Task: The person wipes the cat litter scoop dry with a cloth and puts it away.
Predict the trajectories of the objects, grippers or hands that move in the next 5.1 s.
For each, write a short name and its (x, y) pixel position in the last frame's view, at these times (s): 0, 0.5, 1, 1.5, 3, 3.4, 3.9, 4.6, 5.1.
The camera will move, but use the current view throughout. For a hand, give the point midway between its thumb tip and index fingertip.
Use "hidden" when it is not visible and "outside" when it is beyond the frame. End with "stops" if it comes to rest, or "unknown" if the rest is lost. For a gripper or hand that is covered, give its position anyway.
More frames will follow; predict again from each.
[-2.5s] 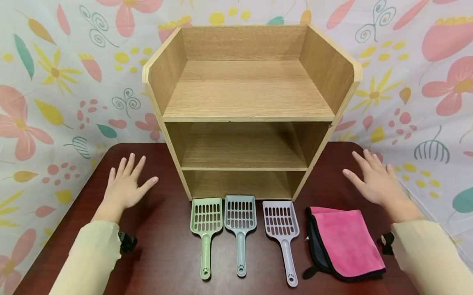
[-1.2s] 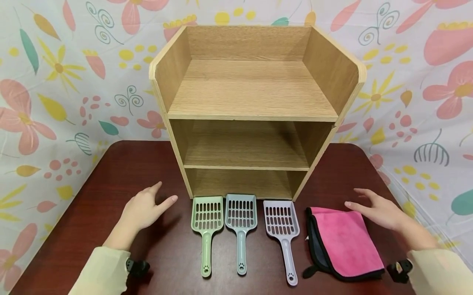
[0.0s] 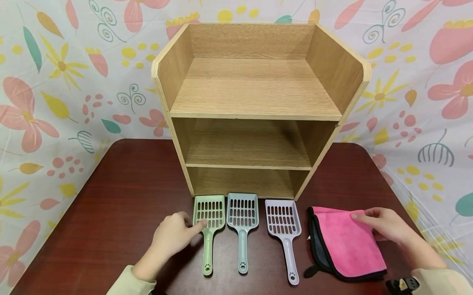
green cat litter scoop: (208, 223) (209, 223) (204, 217) (202, 209) (252, 207) (255, 204) (256, 203) (254, 203) (256, 206)
pink cloth with black trim: (346, 243) (347, 243) (347, 237) (344, 228) (297, 214) (290, 213) (288, 215) (288, 214) (292, 207)
left hand: (207, 226) (213, 242) (203, 237) (198, 223) (243, 213) (247, 210) (249, 205) (247, 207) (247, 210)
right hand: (365, 218) (359, 221) (359, 211) (356, 202) (303, 185) (293, 191) (292, 195) (290, 193) (288, 188)

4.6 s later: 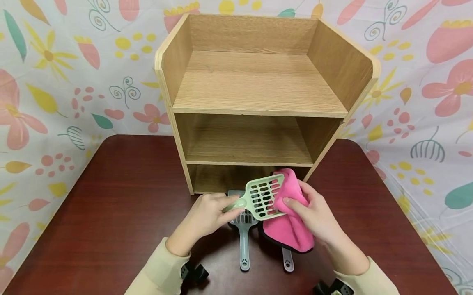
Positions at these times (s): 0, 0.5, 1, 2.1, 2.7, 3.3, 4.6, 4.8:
green cat litter scoop: (256, 200) (257, 204) (258, 209) (267, 222) (262, 217) (268, 222) (263, 219) (264, 220)
pink cloth with black trim: (290, 211) (293, 204) (294, 208) (282, 208) (283, 206) (278, 206) (273, 205) (272, 204)
left hand: (250, 204) (250, 208) (249, 210) (255, 217) (250, 217) (255, 218) (249, 218) (250, 217)
right hand: (292, 190) (290, 185) (284, 190) (267, 205) (274, 201) (269, 205) (265, 201) (265, 202)

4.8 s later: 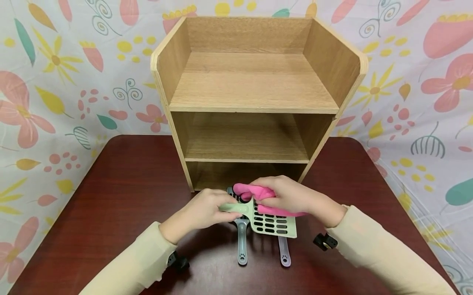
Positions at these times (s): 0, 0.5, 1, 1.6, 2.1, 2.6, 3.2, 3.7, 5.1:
green cat litter scoop: (260, 216) (252, 205) (252, 201) (252, 197) (254, 185) (257, 183) (258, 185) (261, 186) (257, 197)
pink cloth with black trim: (268, 200) (285, 198) (287, 203) (287, 208) (278, 202) (273, 204) (278, 200) (279, 202) (284, 204)
left hand: (246, 212) (238, 206) (237, 203) (237, 200) (244, 196) (248, 198) (250, 202) (253, 202) (250, 207)
right hand: (261, 198) (278, 188) (282, 184) (290, 188) (296, 179) (291, 184) (299, 181) stops

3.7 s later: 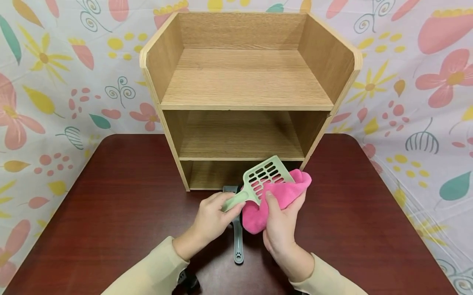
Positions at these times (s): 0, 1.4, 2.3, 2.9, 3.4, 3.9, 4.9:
green cat litter scoop: (256, 184) (252, 196) (254, 209) (254, 220) (255, 220) (251, 216) (254, 212)
pink cloth with black trim: (274, 201) (280, 202) (283, 202) (275, 204) (271, 201) (262, 200) (266, 204)
left hand: (249, 201) (245, 206) (241, 213) (241, 219) (242, 218) (238, 213) (241, 210)
right hand: (291, 182) (294, 181) (283, 180) (269, 191) (267, 196) (273, 205) (267, 218)

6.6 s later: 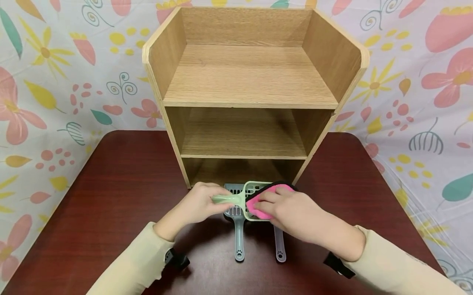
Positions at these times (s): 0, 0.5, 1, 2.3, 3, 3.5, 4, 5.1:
green cat litter scoop: (252, 201) (250, 199) (257, 206) (256, 204) (244, 197) (243, 193) (249, 197) (250, 196)
pink cloth with black trim: (271, 202) (282, 202) (275, 198) (277, 197) (297, 211) (292, 221) (279, 215) (264, 214)
left hand: (240, 202) (237, 202) (245, 207) (245, 206) (231, 199) (230, 196) (234, 201) (234, 200)
right hand: (269, 212) (278, 213) (270, 203) (272, 203) (285, 188) (286, 184) (290, 172) (280, 184)

